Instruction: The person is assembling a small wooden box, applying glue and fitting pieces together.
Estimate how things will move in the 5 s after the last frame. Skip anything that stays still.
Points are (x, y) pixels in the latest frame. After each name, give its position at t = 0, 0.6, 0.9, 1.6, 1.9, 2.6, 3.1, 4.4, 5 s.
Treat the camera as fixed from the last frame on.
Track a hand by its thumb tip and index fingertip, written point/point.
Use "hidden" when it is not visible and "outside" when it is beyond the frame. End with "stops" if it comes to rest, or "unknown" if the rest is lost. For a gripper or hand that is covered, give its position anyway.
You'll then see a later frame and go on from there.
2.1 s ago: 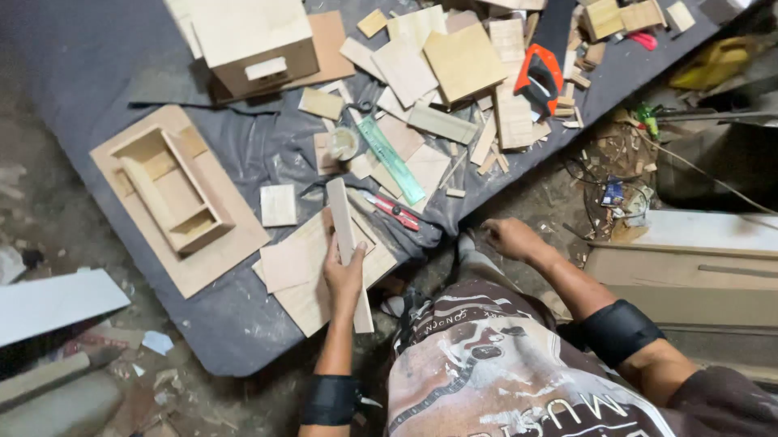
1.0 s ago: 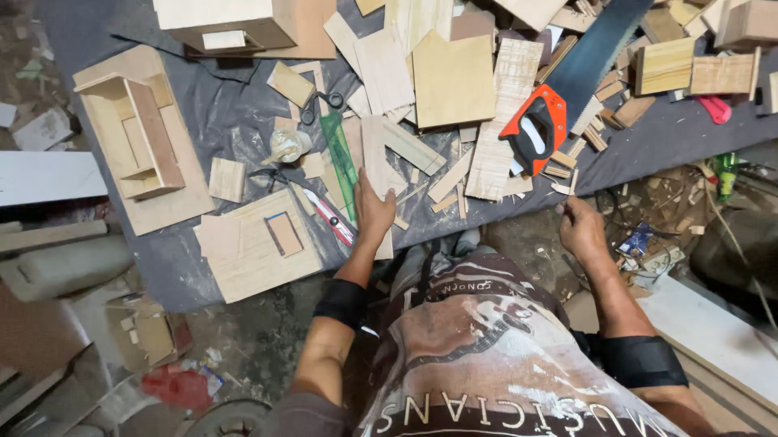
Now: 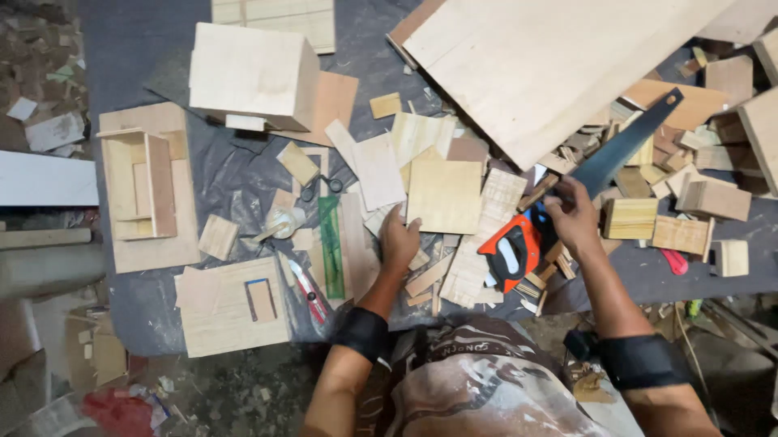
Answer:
large plywood sheet: (559, 55) (522, 45) (616, 77) outside (741, 133) (724, 140) (714, 133) stops
hand saw with orange handle: (583, 180) (583, 180) (583, 180) (583, 180) (583, 180) (557, 200) (532, 191) (582, 217) (542, 171)
long pale grained plank: (483, 237) (483, 237) (483, 237) (483, 237) (480, 242) (481, 226) (486, 211) (476, 241) (476, 241)
left hand: (418, 220)/(399, 205) (419, 221)/(417, 220) (401, 202)/(406, 199) (419, 196)/(410, 182) (526, 188)/(523, 172) (525, 211)/(526, 211) (505, 217)/(502, 213) (438, 337)/(453, 336) (374, 290)/(349, 281)
right hand: (548, 201)/(564, 178) (593, 110)/(579, 105) outside/(772, 105) outside outside (768, 187)/(695, 164) (539, 223)/(538, 215) (584, 191)/(581, 182) (588, 191)/(585, 178)

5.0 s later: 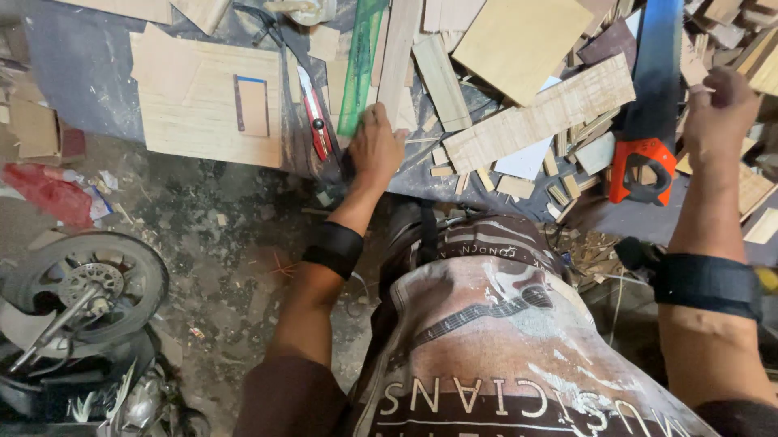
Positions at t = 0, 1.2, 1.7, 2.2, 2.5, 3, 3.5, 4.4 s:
long pale grained plank: (540, 114) (540, 114) (540, 114) (551, 117) (529, 80) (496, 46) stops
pale square plywood board: hidden outside (720, 68) (701, 84) (704, 111) (602, 137) (598, 135) (633, 130)
small brown rectangular plywood panel: hidden hidden hidden hidden hidden hidden outside (452, 93)
thin whitish plywood sheet: (452, 12) (452, 12) outside outside stops
left hand: (405, 131)/(380, 110) (453, 68)/(433, 48) (469, 24)/(466, 10) (523, 140)/(515, 111) (514, 99)/(503, 94) (586, 9)/outside outside (434, 98)/(438, 77)
right hand: (699, 94)/(706, 76) (681, 12)/outside (766, 107)/(750, 98) (758, 123)/(741, 114) (766, 149)/(751, 135) (697, 138)/(681, 133) (709, 124)/(716, 112) (466, 122)/(464, 117)

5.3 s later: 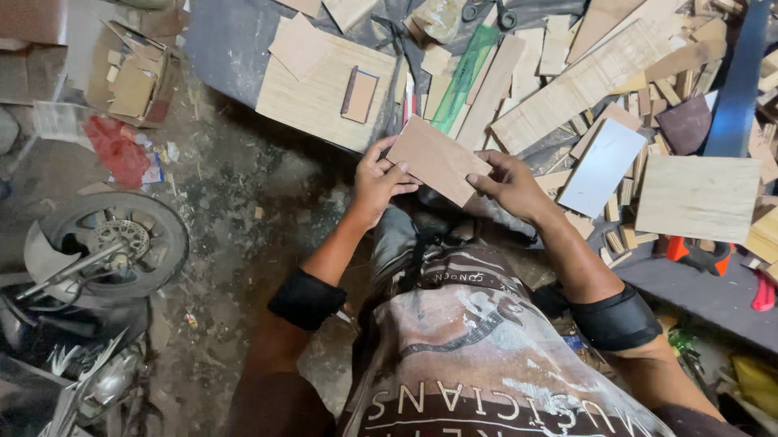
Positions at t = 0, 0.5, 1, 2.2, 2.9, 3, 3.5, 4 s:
small brown rectangular plywood panel: (439, 160) (329, 136) (277, 95) outside outside outside outside outside
left hand: (406, 165)/(400, 139) (294, 140)/(294, 126) (250, 110)/(248, 100) outside outside outside outside outside
right hand: (471, 179)/(468, 164) (363, 144)/(372, 134) (289, 107)/(296, 95) outside outside outside outside outside

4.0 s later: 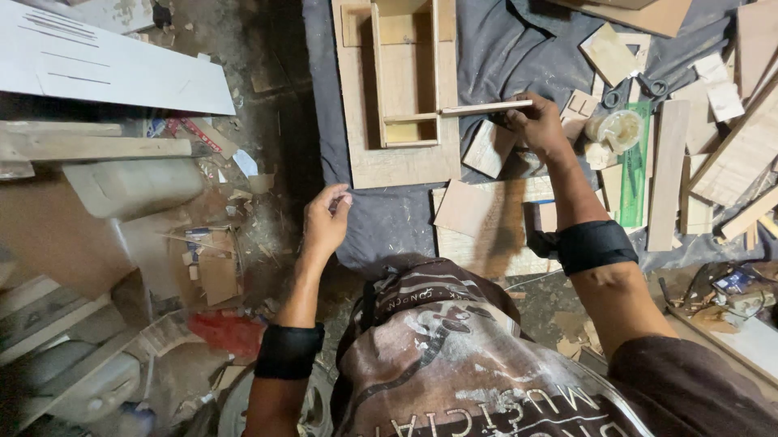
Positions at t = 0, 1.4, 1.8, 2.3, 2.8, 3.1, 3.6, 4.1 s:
small brown rectangular plywood panel: (486, 108) (488, 99) (487, 99) (487, 97) (486, 95) (514, 84) (522, 97) (493, 143)
left hand: (349, 198)/(346, 185) (350, 199)/(348, 187) (353, 198)/(349, 186) (352, 198)/(350, 186) (352, 198)/(350, 185) (353, 198)/(353, 185) (381, 186)/(380, 174) (399, 194)/(400, 178)
right hand: (508, 111)/(507, 107) (512, 104)/(511, 100) (511, 103)/(510, 97) (510, 102)/(510, 90) (509, 99)/(512, 92) (541, 93)/(541, 91) (570, 100)/(572, 121) (555, 130)/(555, 155)

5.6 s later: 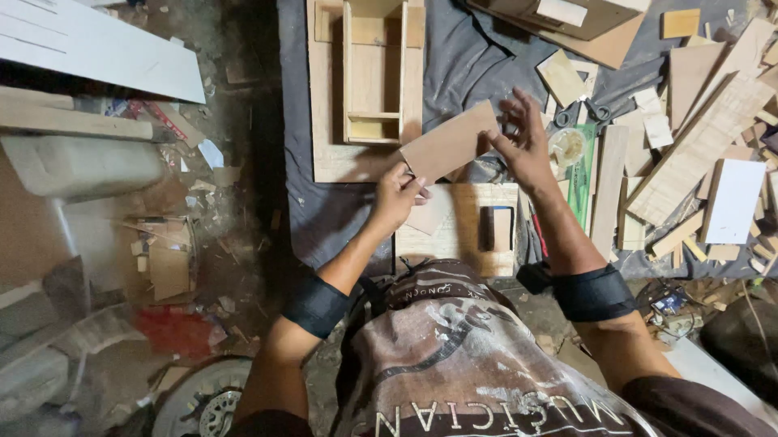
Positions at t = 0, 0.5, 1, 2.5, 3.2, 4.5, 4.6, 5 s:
long pale grained plank: (699, 148) (699, 148) (699, 148) (699, 148) (699, 148) (699, 148) (699, 148) (722, 196)
small brown rectangular plywood panel: (451, 142) (451, 107) (438, 100) (443, 104) (459, 105) stops
left hand: (423, 178)/(425, 169) (416, 164)/(410, 146) (392, 145)/(389, 123) (412, 100)/(419, 99) stops
right hand: (490, 135)/(507, 95) (474, 109)/(470, 103) (456, 101)/(454, 99) (466, 108)/(464, 82) (553, 222)/(555, 221) (634, 176)/(647, 170) (643, 186)/(677, 170) (711, 211)/(760, 196)

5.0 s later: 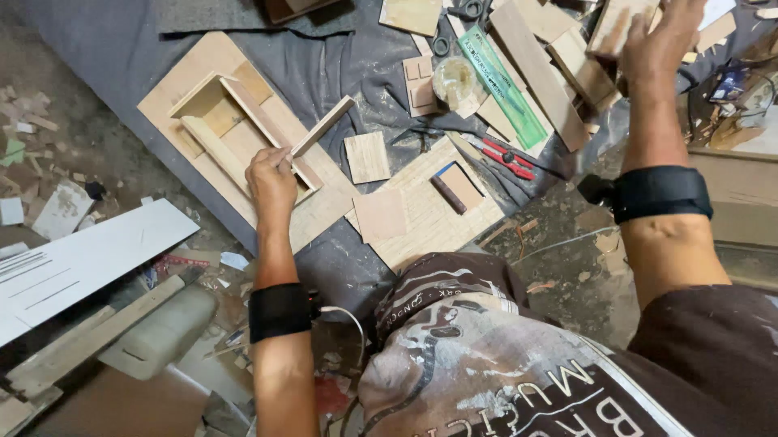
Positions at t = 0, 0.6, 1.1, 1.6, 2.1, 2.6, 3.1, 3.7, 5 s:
small brown rectangular plywood panel: (321, 127) (325, 129) (322, 124) (338, 122) (371, 170) (411, 251) (430, 284) (426, 253) (425, 231)
plastic glue cup with stick: (457, 81) (461, 59) (393, 60) (372, 65) stops
left hand: (285, 158)/(287, 150) (291, 158)/(290, 150) (285, 161)/(286, 143) (314, 151)/(308, 145) (350, 206)/(339, 203) (401, 276)/(396, 277) (417, 302)/(412, 304) (415, 274)/(410, 278) (421, 261)/(403, 258)
right hand: (645, 22)/outside (458, 83)/(465, 35) (391, 88)/(391, 30) (464, 106)/(479, 50) (510, 203)/(516, 182) (455, 220)/(462, 198) (489, 232)/(496, 214) (480, 208)/(486, 190) outside

